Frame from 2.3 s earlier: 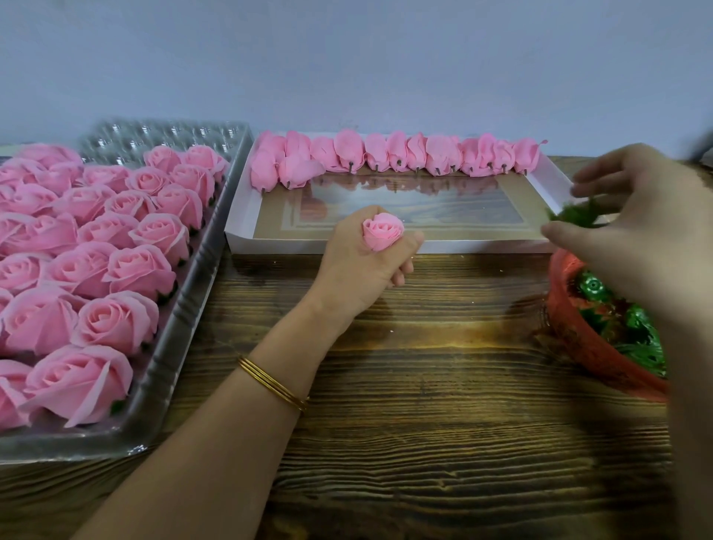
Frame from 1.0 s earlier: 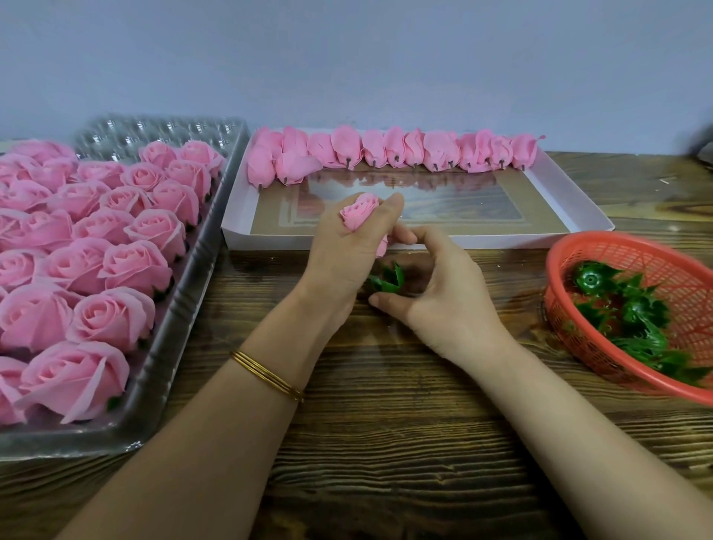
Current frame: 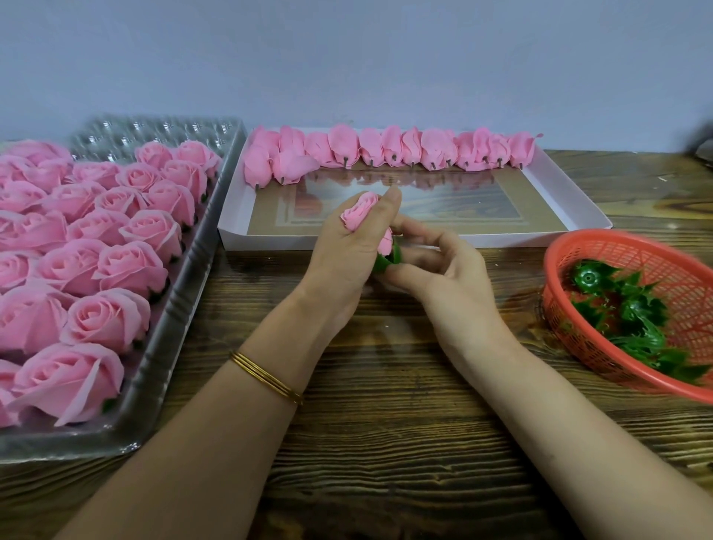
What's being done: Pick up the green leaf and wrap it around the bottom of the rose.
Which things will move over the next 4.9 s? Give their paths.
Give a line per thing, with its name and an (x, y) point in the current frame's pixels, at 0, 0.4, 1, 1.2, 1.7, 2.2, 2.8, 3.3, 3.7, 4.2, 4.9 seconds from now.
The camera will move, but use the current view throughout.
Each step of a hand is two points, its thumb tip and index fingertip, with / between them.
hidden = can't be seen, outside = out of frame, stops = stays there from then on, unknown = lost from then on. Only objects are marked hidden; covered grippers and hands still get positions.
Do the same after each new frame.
left hand: (395, 194)/(409, 225) (395, 190)/(404, 221) (399, 187)/(404, 217) (396, 186)/(407, 214) (393, 183)/(413, 212) (399, 186)/(418, 213) (389, 188)/(417, 215) (390, 189)/(417, 227) (392, 190)/(409, 224) (394, 192)/(415, 229) (400, 200)/(422, 228)
right hand: (377, 271)/(393, 235) (380, 273)/(380, 245) (376, 276)/(380, 240) (374, 274)/(383, 245) (383, 266)/(378, 242) (383, 266)/(381, 243) (383, 270)/(388, 237) (387, 256)/(376, 248) (392, 257)/(378, 243) (390, 265)/(390, 238) (380, 264)/(388, 231)

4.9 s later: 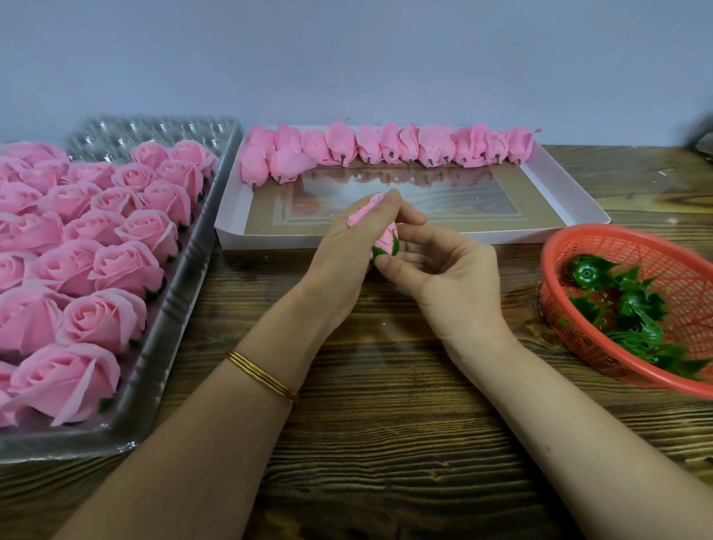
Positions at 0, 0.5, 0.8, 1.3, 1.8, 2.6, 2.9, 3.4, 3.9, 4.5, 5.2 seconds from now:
pink rose head: (371, 216) (380, 221) (378, 220) (399, 218) (386, 219) (381, 223) (382, 223) (396, 226) (403, 236) (404, 241) (412, 243)
green plastic leaf calyx: (385, 248) (394, 255) (400, 255) hidden hidden hidden hidden hidden hidden hidden hidden
left hand: (396, 197)/(418, 225) (409, 213)/(425, 227) (425, 223)/(416, 222) (439, 245)/(439, 236) (432, 239)/(426, 227) (429, 230)/(424, 224) (423, 230)/(415, 229) (432, 247)/(426, 242) (440, 266)/(447, 241) (454, 270)/(445, 253) (447, 260)/(431, 264)
right hand: (376, 261)/(384, 228) (373, 268)/(382, 245) (373, 267)/(382, 237) (384, 251)/(400, 234) (378, 261)/(387, 224) (379, 271)/(389, 234) (413, 262)/(417, 226) (434, 236)/(408, 227) (424, 238)/(396, 239) (418, 226)/(382, 232) (425, 212)/(404, 211)

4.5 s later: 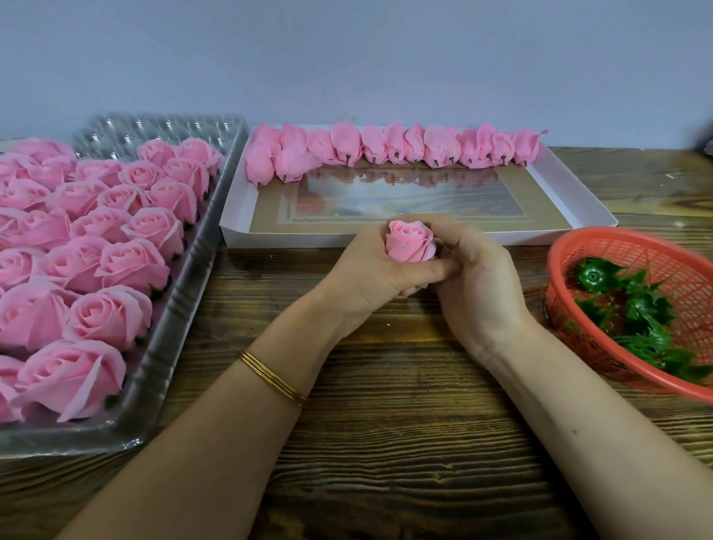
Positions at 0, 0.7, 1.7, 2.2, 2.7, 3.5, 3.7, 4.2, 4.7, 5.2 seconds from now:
pink rose head: (410, 242) (418, 244) (415, 241) (410, 241) (417, 253) (414, 251) (417, 253) (431, 282) (430, 265) (426, 258)
left hand: (460, 271)/(451, 255) (453, 261)/(437, 266) (431, 267)/(432, 270) (432, 264)/(438, 262) (428, 264)/(433, 266) (432, 267)/(434, 268) (450, 288)/(444, 277) (457, 321)/(458, 297) (451, 318)/(437, 301) (447, 313)/(447, 294)
right hand: (424, 227)/(388, 232) (431, 213)/(410, 212) (392, 240)/(378, 211) (402, 236)/(403, 201) (401, 221)/(384, 235) (371, 262)/(397, 210) (440, 221)/(412, 203) (416, 267)/(405, 265) (391, 280)/(381, 259) (396, 276)/(370, 237)

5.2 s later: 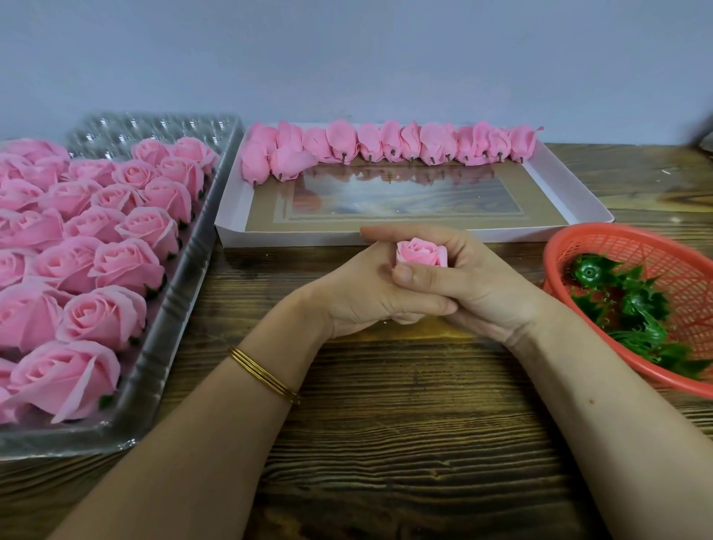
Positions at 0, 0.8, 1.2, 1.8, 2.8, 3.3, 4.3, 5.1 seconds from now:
pink rose head: (421, 255) (424, 277) (423, 272) (420, 253) (420, 247) (412, 243) (410, 239) (385, 224)
left hand: (444, 310)/(443, 291) (445, 315)/(445, 292) (444, 319)/(442, 303) (439, 310)/(434, 294) (427, 258)/(433, 264) (423, 246)/(427, 258) (430, 242)/(430, 254) (418, 244)/(417, 236)
right hand: (391, 274)/(365, 235) (408, 268)/(412, 254) (397, 275)/(398, 257) (387, 277)/(373, 249) (388, 223)/(379, 215) (377, 231)/(379, 207) (377, 233)/(379, 208) (430, 220)/(407, 208)

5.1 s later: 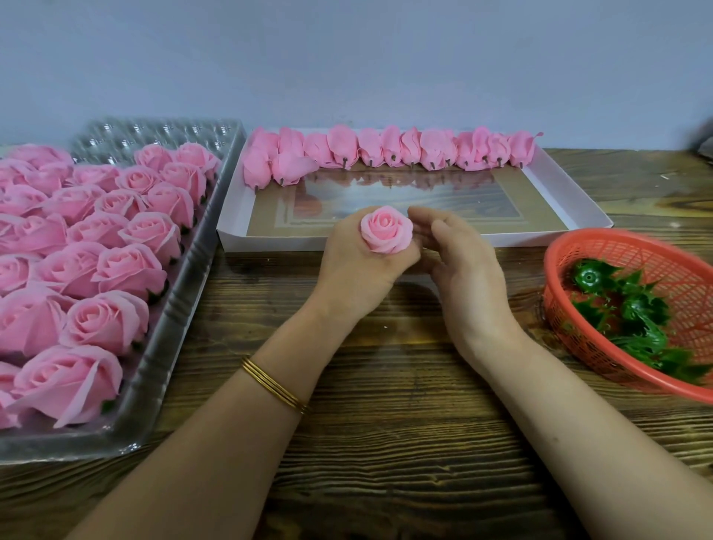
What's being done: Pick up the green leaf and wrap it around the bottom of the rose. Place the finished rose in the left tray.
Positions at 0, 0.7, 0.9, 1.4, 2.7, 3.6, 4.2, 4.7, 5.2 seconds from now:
pink rose head: (385, 229) (377, 222) (379, 221) (382, 221) (382, 227) (395, 237) (395, 238) (397, 231) (326, 166)
left hand: (419, 249)/(418, 241) (416, 237)/(402, 227) (421, 236)/(407, 228) (425, 240)/(414, 233) (432, 223)/(409, 204) (413, 250)/(400, 230) (404, 241)/(397, 231) (397, 238)/(396, 231) (344, 182)/(340, 181)
right hand: (430, 226)/(408, 213) (372, 276)/(378, 247) (369, 275)/(376, 239) (372, 276)/(375, 244) (372, 269)/(374, 242) (376, 284)/(376, 235) (377, 282)/(403, 239) (375, 274)/(409, 237) (365, 265)/(397, 232)

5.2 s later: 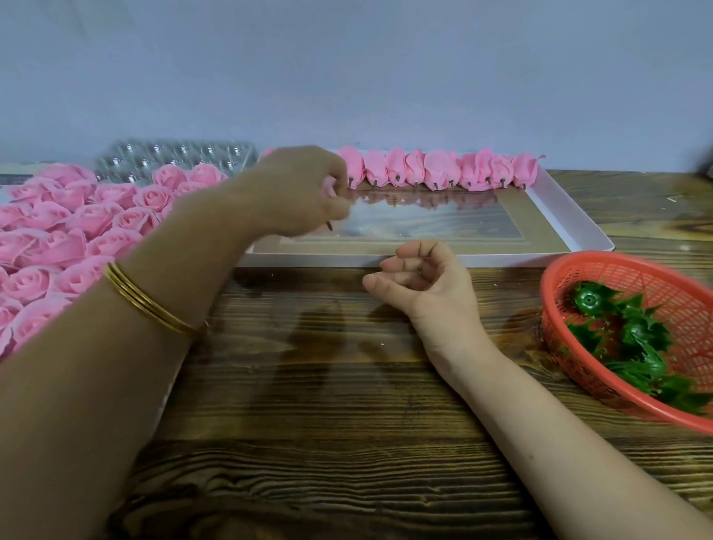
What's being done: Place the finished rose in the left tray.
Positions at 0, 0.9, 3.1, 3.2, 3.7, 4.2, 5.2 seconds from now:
pink rose head: (329, 188) (124, 142) hidden hidden hidden hidden (136, 176)
left hand: (345, 203)/(341, 202) (139, 140)/(133, 144) (144, 187)/(144, 181) (143, 189)/(146, 180) (149, 186)/(151, 178) (148, 186)/(146, 183) (145, 188)/(161, 171)
right hand: (363, 283)/(395, 251) (365, 283)/(388, 259) (376, 290)/(385, 261) stops

